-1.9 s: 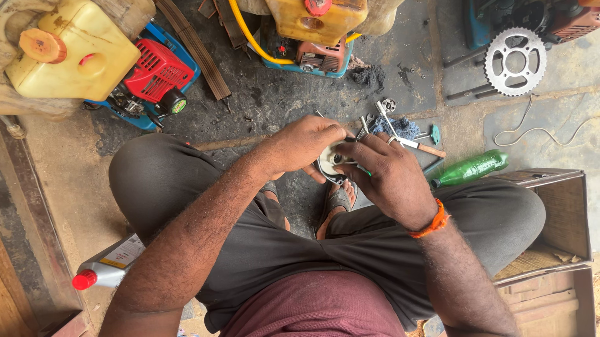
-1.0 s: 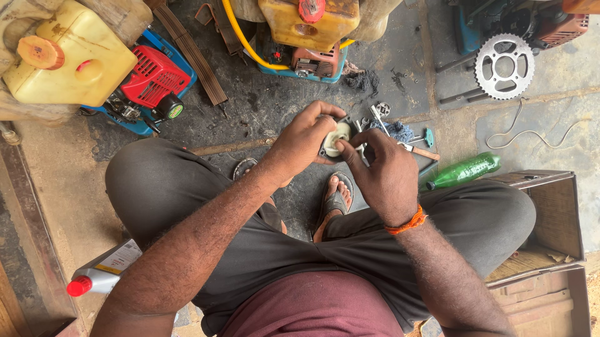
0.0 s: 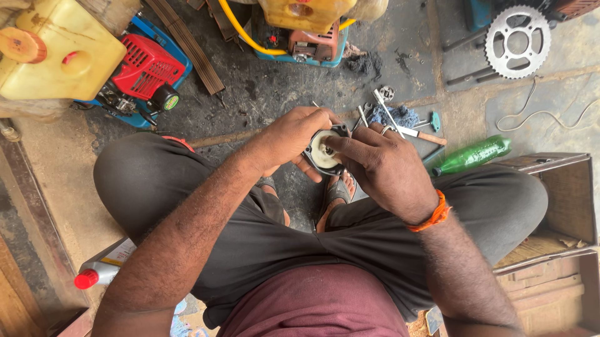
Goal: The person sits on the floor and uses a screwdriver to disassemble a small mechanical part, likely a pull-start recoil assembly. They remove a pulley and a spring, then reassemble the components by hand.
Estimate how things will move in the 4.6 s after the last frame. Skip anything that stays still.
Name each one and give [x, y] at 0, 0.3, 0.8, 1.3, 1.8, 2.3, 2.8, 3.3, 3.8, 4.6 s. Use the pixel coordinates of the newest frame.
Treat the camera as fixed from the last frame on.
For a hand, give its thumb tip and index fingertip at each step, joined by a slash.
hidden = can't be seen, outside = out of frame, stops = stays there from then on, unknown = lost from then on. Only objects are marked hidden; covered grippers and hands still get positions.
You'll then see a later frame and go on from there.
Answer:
black recoil starter housing: [327, 151] [328, 151] [329, 148] [330, 148] [325, 136] [331, 127] [332, 120] [332, 120] [328, 129] [327, 139]
cream plastic pulley with cord: [326, 149] [327, 150] [329, 146] [328, 148] [335, 136] [332, 128] [337, 124] [334, 126] [328, 131] [326, 140]
left hand: [326, 120]/[339, 130] [326, 120]/[340, 127] [326, 119]/[343, 123] [327, 122]/[343, 123] [323, 113]/[341, 113] [325, 112]/[343, 104] [335, 122]/[343, 102] [333, 120]/[341, 105] [326, 115]/[342, 108] [324, 112]/[344, 116]
right hand: [339, 163]/[327, 141] [333, 167]/[336, 144] [343, 151]/[352, 133] [334, 163]/[330, 140] [344, 152]/[351, 128] [336, 139]/[348, 130] [333, 135]/[346, 131] [330, 137]/[343, 128] [328, 145]/[344, 130] [331, 155]/[327, 135]

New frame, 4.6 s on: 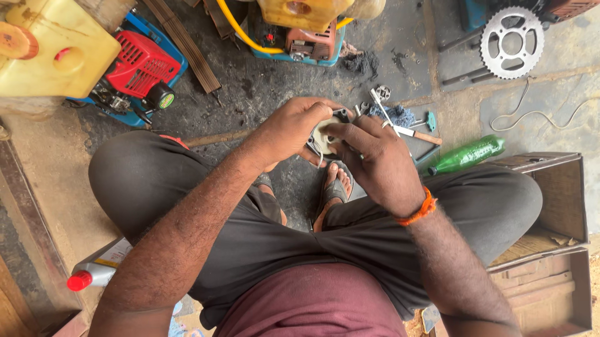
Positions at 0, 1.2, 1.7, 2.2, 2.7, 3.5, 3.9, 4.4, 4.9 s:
left hand: [325, 108]/[345, 112] [326, 113]/[342, 112] [331, 131]/[355, 107] [336, 127]/[354, 101] [330, 138]/[359, 110] [319, 133]/[336, 105] [319, 135]/[339, 106] [330, 134]/[349, 110] [332, 134]/[353, 109]
right hand: [333, 151]/[329, 131] [337, 150]/[331, 127] [330, 147]/[350, 130] [350, 132]/[367, 120] [344, 140]/[359, 127] [379, 123]/[366, 111] [386, 115]/[375, 109] [345, 141]/[340, 123] [344, 142]/[345, 124]

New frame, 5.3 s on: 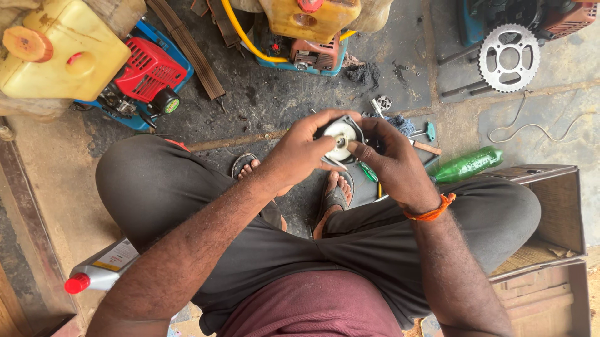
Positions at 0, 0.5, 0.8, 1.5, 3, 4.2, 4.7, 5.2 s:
black recoil starter housing: [340, 141] [335, 141] [332, 145] [339, 150] [376, 204] [370, 203] [368, 202] [363, 208]
cream plastic pulley with cord: [339, 141] [334, 143] [332, 148] [415, 181] [401, 276] stops
left hand: [338, 141]/[358, 118] [329, 114]/[350, 117] [330, 112]/[350, 125] [337, 141]/[347, 123] [369, 211]/[377, 178] [364, 209]/[373, 170] [361, 207]/[368, 164] [357, 214]/[370, 175]
right hand: [354, 146]/[356, 126] [337, 160]/[342, 133] [335, 163]/[338, 139] [422, 197]/[428, 171] [381, 208]/[391, 195] [374, 206]/[380, 191] [375, 204]/[384, 186] [384, 231]/[372, 197]

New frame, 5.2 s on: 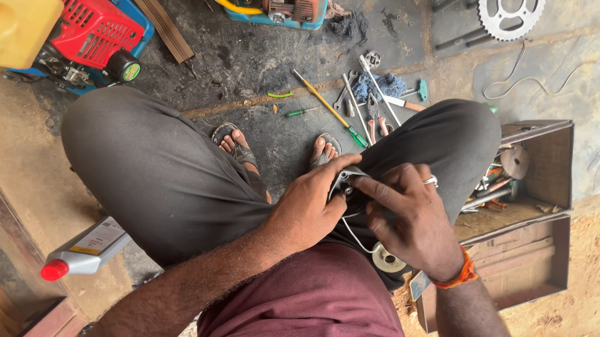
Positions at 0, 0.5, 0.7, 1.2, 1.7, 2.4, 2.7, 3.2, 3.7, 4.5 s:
black recoil starter housing: [349, 190] [349, 195] [349, 194] [349, 190] [347, 190] [342, 178] [349, 168] [342, 165] [348, 152] [330, 127]
cream plastic pulley with cord: [388, 257] [388, 257] [388, 257] [388, 257] [388, 257] [388, 257] [388, 257] [395, 271] [386, 252] [295, 182]
left hand: [342, 196]/[356, 152] [339, 202]/[359, 166] [341, 202]/[360, 164] [344, 195]/[359, 159] [343, 196]/[358, 159] [325, 150]/[340, 158] [329, 138]/[352, 151] [324, 140]/[352, 141] [318, 130]/[356, 141] [300, 105]/[332, 118]
right hand: [372, 213]/[358, 178] [360, 227]/[351, 181] [361, 225]/[353, 183] [360, 219]/[352, 178] [355, 228]/[353, 173] [446, 229]/[433, 218] [391, 288]/[406, 250] [385, 290]/[409, 256] [389, 259]/[388, 246] [304, 222]/[308, 182]

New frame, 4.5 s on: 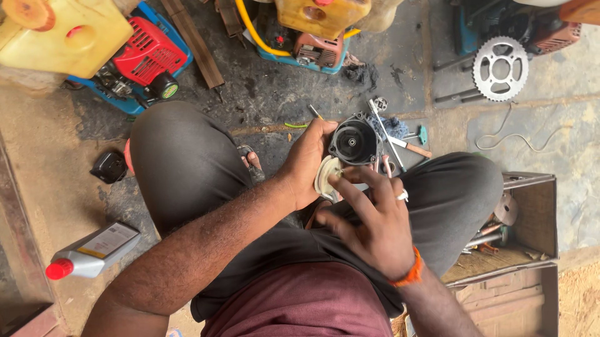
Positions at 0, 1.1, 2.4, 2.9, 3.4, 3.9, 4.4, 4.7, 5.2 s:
black recoil starter housing: [353, 142] [349, 142] [365, 155] [361, 165] [358, 167] [359, 168] [355, 173] [357, 169] [358, 167]
cream plastic pulley with cord: [330, 178] [389, 175] [375, 161] [367, 167] [363, 164] [363, 166] [359, 171] [363, 167] [364, 165]
left hand: [330, 121]/[356, 135] [334, 136]/[353, 120] [360, 164]/[376, 136] [359, 145]/[373, 137] [356, 134]/[363, 159] [360, 140]/[364, 154] [358, 137]/[364, 161] [358, 137]/[363, 164] [358, 140]/[357, 162]
right hand: [326, 220]/[338, 182] [413, 183]/[389, 161] [367, 175]/[377, 160] [360, 177]/[378, 156] [365, 184]/[375, 158] [355, 174]/[375, 159] [364, 183]/[366, 160] [362, 180]/[377, 161] [353, 177]/[374, 162]

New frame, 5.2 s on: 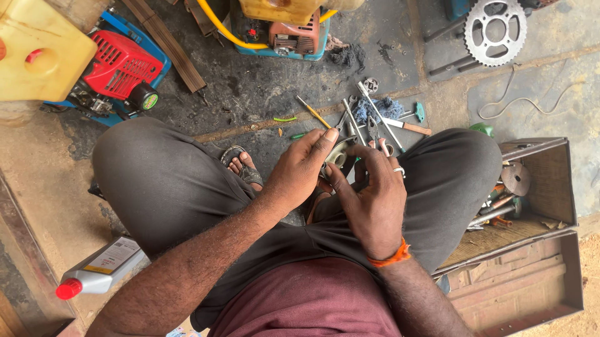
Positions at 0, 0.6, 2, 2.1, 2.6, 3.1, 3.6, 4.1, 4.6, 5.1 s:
black recoil starter housing: [336, 159] [336, 161] [335, 167] [338, 167] [347, 176] [352, 179] [354, 189] [356, 194] [360, 192] [356, 189]
cream plastic pulley with cord: [337, 157] [336, 160] [345, 175] [363, 202] [385, 275] stops
left hand: [330, 132]/[335, 154] [328, 129]/[343, 151] [330, 134]/[345, 159] [329, 135]/[345, 158] [345, 185]/[353, 159] [344, 185]/[355, 152] [347, 196]/[358, 163] [350, 204]/[362, 171] [351, 198]/[368, 161] [346, 177]/[360, 161]
right hand: [328, 171]/[348, 153] [344, 173]/[346, 152] [355, 194]/[367, 170] [371, 219]/[382, 195] [388, 291]/[401, 270] [388, 276]/[387, 235] [363, 202]/[362, 180] [357, 214]/[361, 191] [364, 207]/[367, 183] [380, 204]/[382, 181]

